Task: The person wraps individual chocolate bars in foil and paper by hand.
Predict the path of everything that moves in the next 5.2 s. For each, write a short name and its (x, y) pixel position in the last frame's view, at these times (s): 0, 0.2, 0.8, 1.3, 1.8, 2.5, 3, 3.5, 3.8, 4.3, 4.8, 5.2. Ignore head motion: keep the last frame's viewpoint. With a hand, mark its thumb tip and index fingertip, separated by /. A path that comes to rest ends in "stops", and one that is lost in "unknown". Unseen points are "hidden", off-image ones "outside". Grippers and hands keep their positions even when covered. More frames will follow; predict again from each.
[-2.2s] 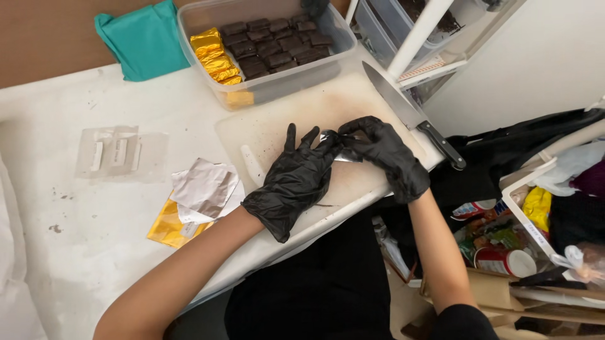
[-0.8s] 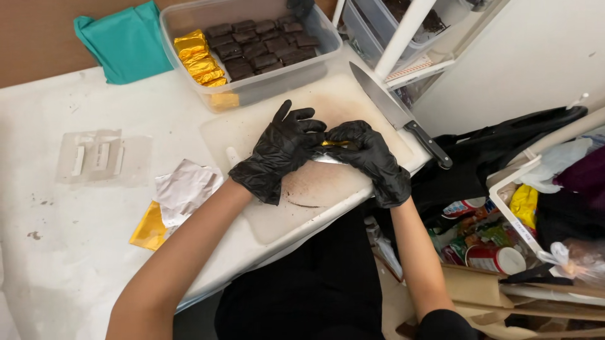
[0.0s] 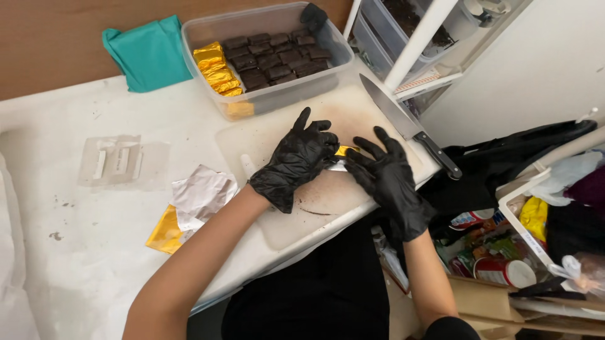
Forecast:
left hand: (339, 152)/(334, 127) (339, 154)/(334, 127) (338, 158)/(336, 127) (337, 168)/(338, 133) (340, 171)/(343, 134) (335, 153)/(333, 144) (336, 148)/(326, 134) (344, 171)/(350, 155) (334, 165)/(348, 155) (337, 162)/(340, 151) (340, 163)/(343, 150) (345, 160)/(344, 149)
right hand: (354, 169)/(347, 149) (345, 177)/(344, 142) (362, 171)/(358, 154) (339, 167)/(332, 141) (343, 167)/(341, 147) (347, 156)/(349, 148) (349, 157)/(351, 151) (352, 156)/(351, 143) (357, 169)/(360, 156) (353, 167)/(359, 152) (350, 163)/(357, 146) (354, 163)/(364, 141)

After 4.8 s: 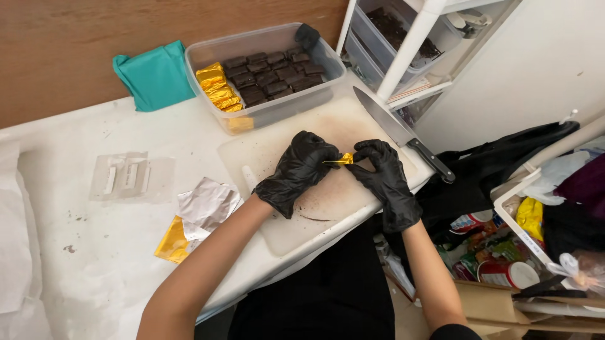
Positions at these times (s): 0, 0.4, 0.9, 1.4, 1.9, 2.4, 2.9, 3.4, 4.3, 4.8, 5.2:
chocolate bar in gold foil: (343, 160) (342, 161) (342, 162) (344, 162) (344, 163) (327, 156) (333, 154) (334, 157) stops
left hand: (339, 169)/(341, 156) (343, 165)/(341, 155) (337, 171)/(341, 160) (338, 169)/(341, 156) (341, 169)/(344, 155) (327, 161)/(329, 143) (343, 160)/(335, 133) (326, 166)/(335, 152) (334, 173)/(339, 145) (336, 171)/(340, 144) (335, 167)/(339, 142)
right hand: (348, 168)/(354, 152) (352, 168)/(360, 147) (351, 166)/(352, 158) (350, 169)/(353, 153) (359, 167)/(359, 152) (339, 167)/(340, 158) (340, 171)/(341, 160) (342, 166)/(344, 158) (341, 167)/(348, 157) stops

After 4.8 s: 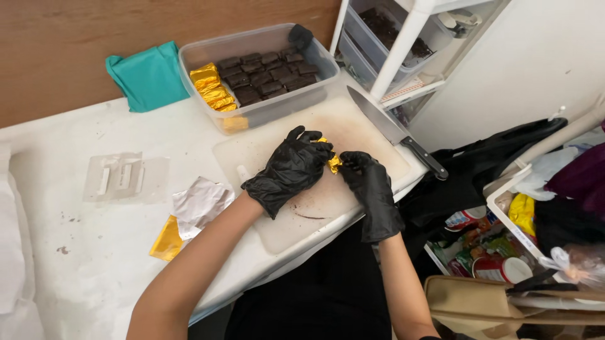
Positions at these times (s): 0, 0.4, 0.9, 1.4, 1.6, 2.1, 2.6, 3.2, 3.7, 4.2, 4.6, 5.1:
left hand: (329, 169)/(332, 143) (327, 165)/(331, 141) (330, 164)/(333, 141) (329, 161)/(333, 142) (328, 160)/(333, 142) (324, 152)/(332, 138) (329, 163)/(332, 147) (325, 164)/(333, 154) (320, 156)/(328, 147) (322, 155)/(334, 149) (326, 155)/(332, 148) (322, 145)/(321, 123)
right hand: (340, 166)/(345, 155) (338, 165)/(342, 159) (345, 169)/(352, 165) (332, 172)/(341, 171) (334, 176)/(344, 176) (354, 175)/(347, 160) (348, 173)/(347, 159) (347, 175)/(342, 155) (345, 178)/(340, 163) (327, 167)/(336, 161) (334, 167)/(339, 159) (332, 165)/(346, 157)

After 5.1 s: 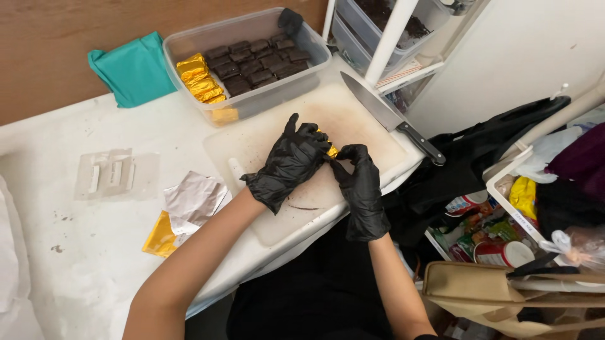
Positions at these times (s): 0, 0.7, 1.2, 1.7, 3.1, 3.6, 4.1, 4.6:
chocolate bar in gold foil: (328, 146) (325, 147) (320, 140) (320, 141) (330, 133) (329, 132) (321, 149) (322, 153)
left hand: (316, 138)/(315, 115) (321, 140)/(319, 124) (326, 145)/(326, 132) (326, 142)/(324, 133) (328, 136)/(324, 120) (325, 142)/(325, 129) (317, 133)/(319, 125) (317, 148)/(321, 139)
right hand: (326, 158)/(341, 150) (322, 168)/(338, 150) (322, 144)/(331, 133) (320, 143)/(325, 136) (339, 128)/(341, 119) (327, 135)/(333, 118) (321, 134)/(321, 122) (321, 143)/(323, 130)

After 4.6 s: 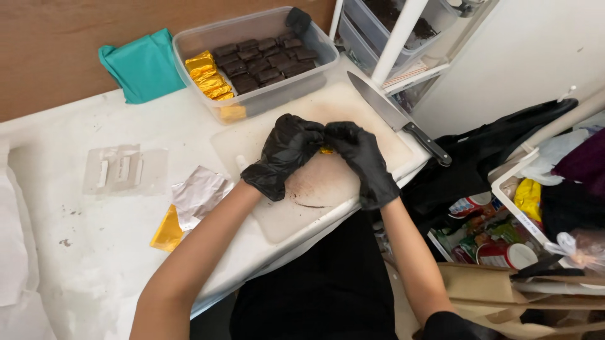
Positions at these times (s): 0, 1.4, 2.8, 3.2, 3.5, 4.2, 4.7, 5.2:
left hand: (321, 144)/(324, 134) (329, 148)/(323, 131) (321, 152)/(325, 134) (315, 155)/(324, 141) (323, 150)/(329, 142) (321, 148)/(329, 141) stops
right hand: (324, 138)/(327, 125) (329, 149)/(335, 130) (338, 143)/(341, 138) (341, 145)/(341, 140) (333, 147)/(338, 142) (329, 152)/(337, 139) (331, 157)/(340, 147) (331, 166)/(342, 156)

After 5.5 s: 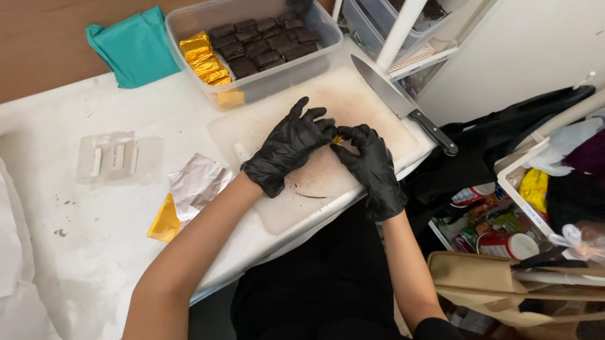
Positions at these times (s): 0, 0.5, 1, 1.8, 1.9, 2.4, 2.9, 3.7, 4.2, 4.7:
chocolate bar in gold foil: (337, 140) hidden hidden (333, 139) (333, 140) (332, 142) (330, 140) (327, 123) (330, 123) (327, 128)
left hand: (316, 137)/(329, 138) (318, 134)/(330, 139) (321, 139)/(332, 137) (332, 146)/(338, 133) (333, 144)/(339, 134) (316, 140)/(324, 137) (333, 142)/(332, 128) (332, 122)/(326, 115) (334, 117)/(323, 118) (322, 113)/(327, 108)
right hand: (324, 150)/(340, 134) (334, 149)/(338, 138) (336, 146)/(341, 133) (336, 134)/(335, 126) (332, 136)/(334, 128) (335, 138)/(337, 132) (344, 137)/(338, 125) (327, 113)/(332, 110) (339, 108)/(338, 109) (339, 109)/(338, 111)

